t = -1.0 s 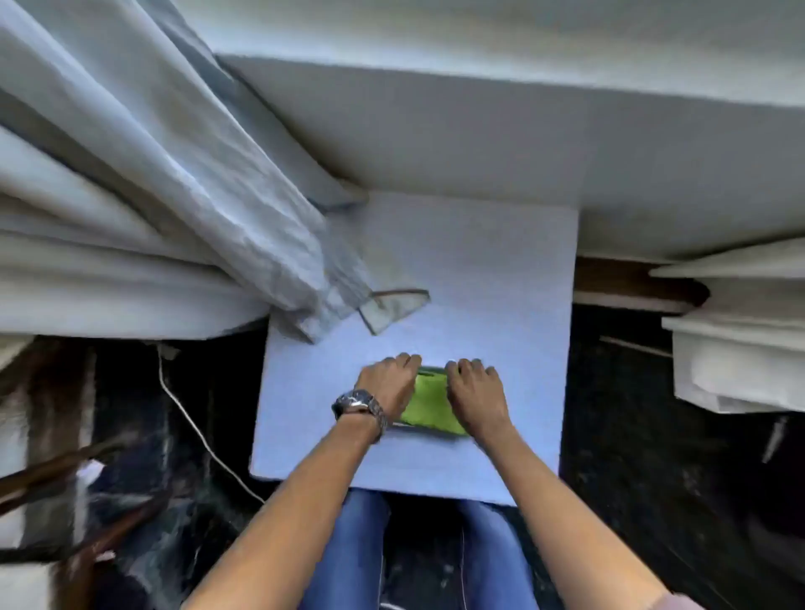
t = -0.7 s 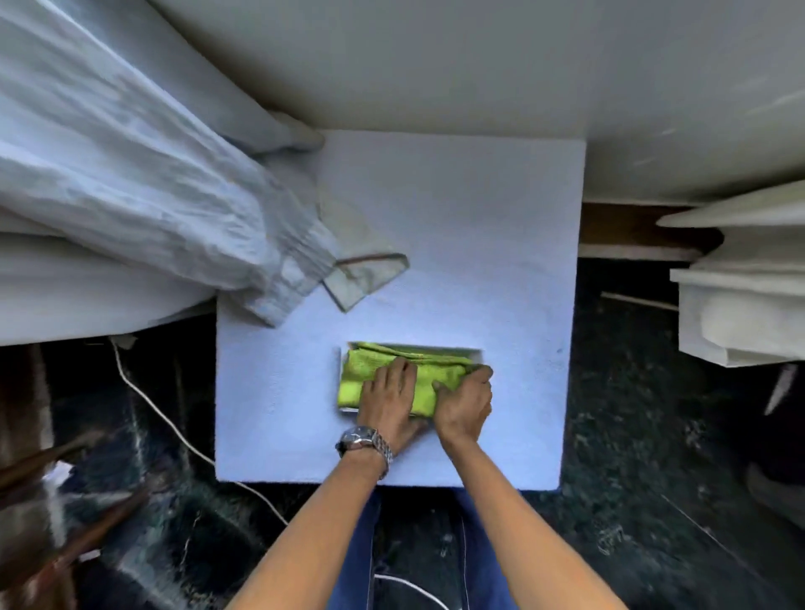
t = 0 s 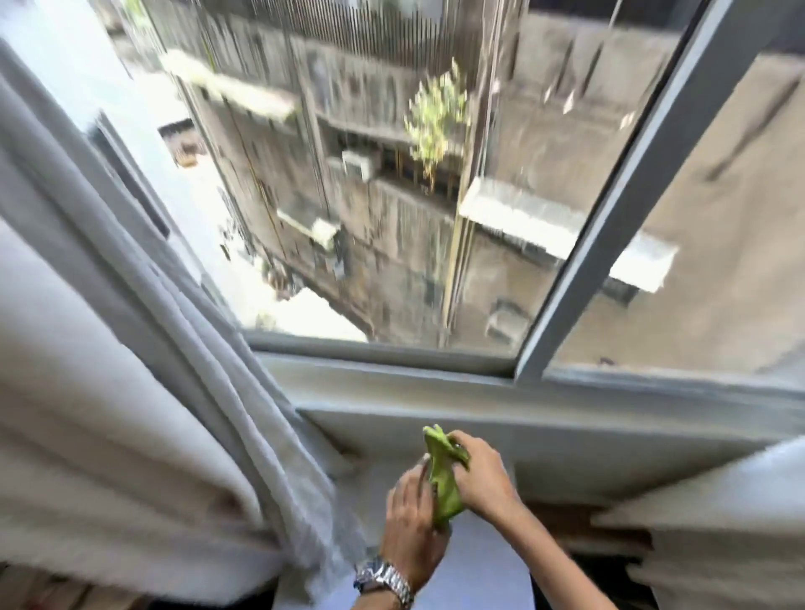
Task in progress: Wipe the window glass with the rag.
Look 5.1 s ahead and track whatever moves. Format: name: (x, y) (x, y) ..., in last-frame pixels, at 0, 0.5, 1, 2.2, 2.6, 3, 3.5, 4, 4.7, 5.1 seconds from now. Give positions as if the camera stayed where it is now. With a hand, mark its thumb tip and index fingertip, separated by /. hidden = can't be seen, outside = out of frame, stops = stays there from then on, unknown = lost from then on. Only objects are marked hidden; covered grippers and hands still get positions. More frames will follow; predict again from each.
folded green rag: (444, 475) outside outside outside hidden outside hidden hidden hidden outside
left hand: (441, 552)/(433, 489) outside unknown

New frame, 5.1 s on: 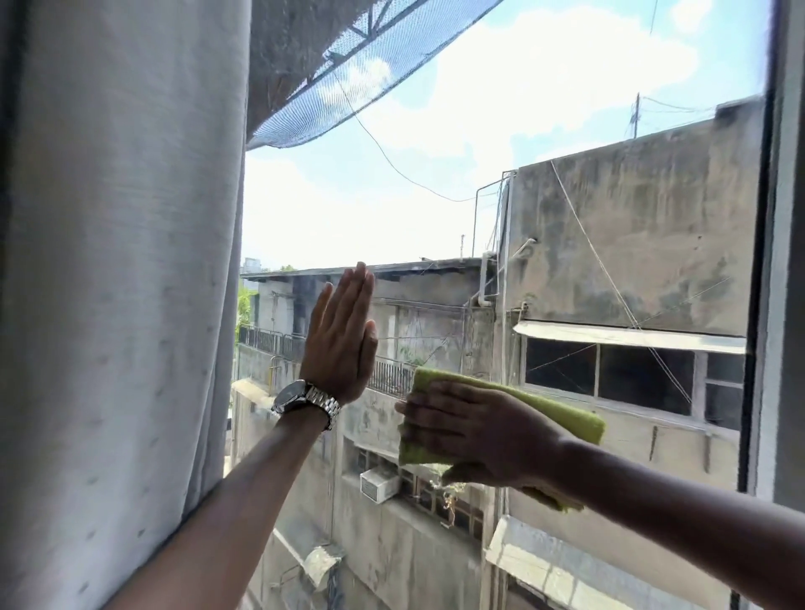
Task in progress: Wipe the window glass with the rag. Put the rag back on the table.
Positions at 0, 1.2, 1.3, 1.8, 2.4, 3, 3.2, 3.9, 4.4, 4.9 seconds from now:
folded green rag: (496, 435) (526, 266) (504, 282) (571, 397) (448, 389) (605, 308) (558, 280) (474, 460) outside hidden
left hand: (368, 322)/(364, 278) (367, 320)/(363, 275) (366, 320)/(363, 274) (370, 322)/(364, 275) (367, 319)/(363, 274) (370, 320)/(364, 274) (370, 319)/(364, 273) (498, 507)/(441, 466) outside unknown
right hand: (440, 476)/(408, 420) (474, 228)/(510, 181) (461, 250)/(483, 203) (535, 372)/(548, 324) (413, 371)/(414, 326) (575, 283)/(595, 233) (529, 251)/(559, 203) (476, 414)/(477, 372) outside unknown

